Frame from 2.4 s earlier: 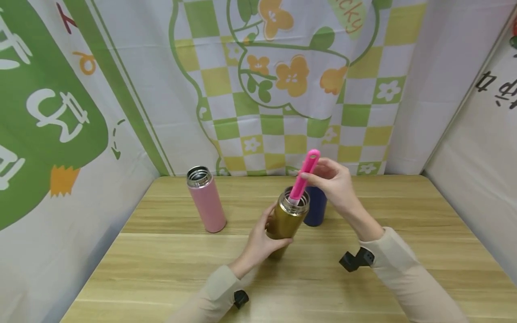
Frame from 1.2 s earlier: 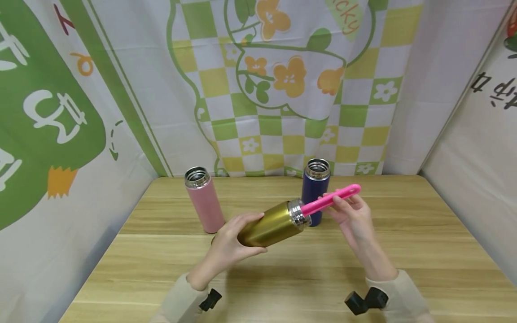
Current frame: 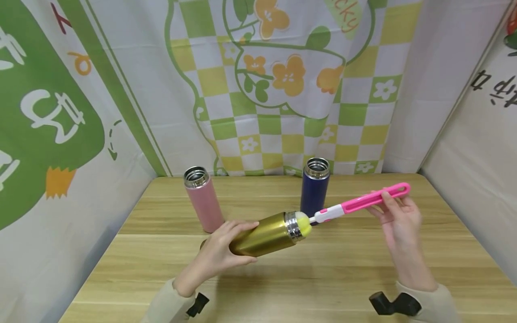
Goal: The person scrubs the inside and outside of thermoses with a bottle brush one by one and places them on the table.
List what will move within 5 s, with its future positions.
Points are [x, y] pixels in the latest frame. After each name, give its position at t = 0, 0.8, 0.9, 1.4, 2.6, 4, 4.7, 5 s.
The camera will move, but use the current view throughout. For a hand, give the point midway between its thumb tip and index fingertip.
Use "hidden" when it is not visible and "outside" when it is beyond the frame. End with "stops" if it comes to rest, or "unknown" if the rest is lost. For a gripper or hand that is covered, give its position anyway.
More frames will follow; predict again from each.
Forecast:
pink-handled bottle brush with yellow sponge: [337, 211] [327, 212] [323, 213] [295, 221] [320, 215] [337, 210] [328, 212] [324, 214]
right hand: [374, 190] [364, 190] [359, 191] [330, 205] [356, 194] [373, 190] [363, 193] [359, 195]

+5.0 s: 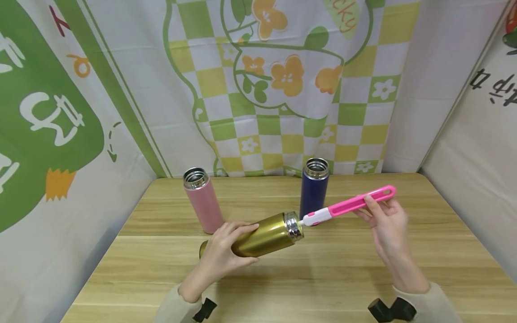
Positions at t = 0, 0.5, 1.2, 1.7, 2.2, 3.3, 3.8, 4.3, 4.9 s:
gold thermos: [254, 240] [263, 239] [261, 239] [259, 240] [258, 242] [258, 243] [253, 247] [231, 248] [236, 248]
pink-handled bottle brush with yellow sponge: [323, 214] [296, 223] [306, 221] [322, 216] [332, 214] [348, 212] [354, 212] [369, 207] [386, 201]
left hand: [251, 242] [259, 241] [257, 242] [254, 243] [252, 245] [253, 246] [250, 248] [232, 249] [232, 249]
right hand: [358, 195] [331, 207] [343, 203] [358, 195] [369, 192] [385, 189] [392, 189] unknown

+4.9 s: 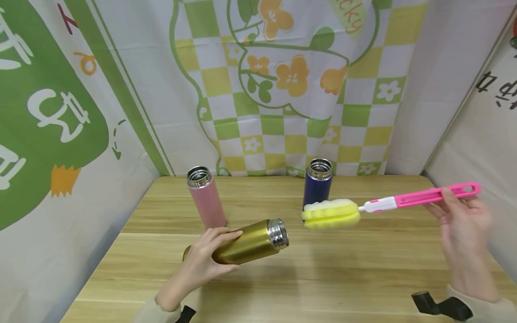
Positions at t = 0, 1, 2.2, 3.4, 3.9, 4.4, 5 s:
gold thermos: [238, 247] [250, 246] [252, 246] [247, 238] [247, 236] [246, 238] [251, 241]
pink-handled bottle brush with yellow sponge: [390, 203] [365, 206] [362, 200] [365, 217] [367, 210] [371, 209] [371, 208]
left hand: [235, 248] [246, 247] [249, 247] [243, 240] [240, 238] [237, 232] [238, 225]
right hand: [433, 189] [406, 187] [405, 185] [401, 191] [404, 191] [409, 193] [411, 195]

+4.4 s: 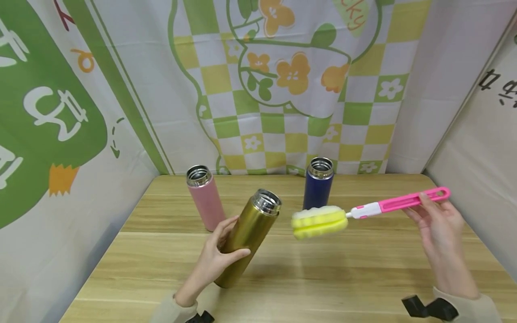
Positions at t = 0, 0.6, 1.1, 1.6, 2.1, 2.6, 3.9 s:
gold thermos: [246, 238] [251, 240] [263, 241] [272, 241] [273, 234] [269, 227] [272, 229]
pink-handled bottle brush with yellow sponge: [372, 209] [372, 208] [362, 200] [350, 189] [346, 198] [339, 220] [334, 211]
left hand: [237, 232] [238, 225] [246, 221] [254, 219] [253, 212] [248, 206] [252, 207]
right hand: [411, 193] [413, 195] [405, 193] [393, 188] [386, 190] [373, 202] [366, 191]

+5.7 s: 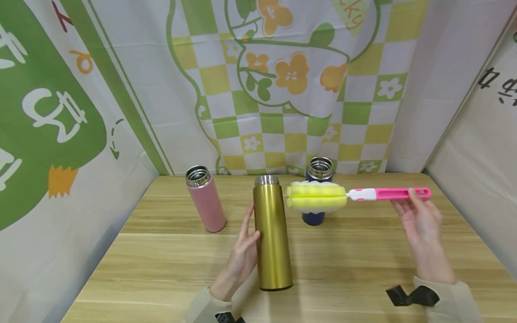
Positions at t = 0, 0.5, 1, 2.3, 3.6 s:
pink-handled bottle brush with yellow sponge: hidden hidden [349, 186] [339, 225] hidden
left hand: [250, 216] [253, 219] [259, 223] [250, 211] [253, 219]

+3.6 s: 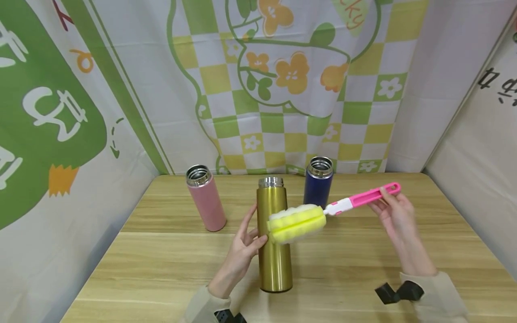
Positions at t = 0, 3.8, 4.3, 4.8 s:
pink-handled bottle brush with yellow sponge: hidden [343, 187] [341, 193] [339, 212]

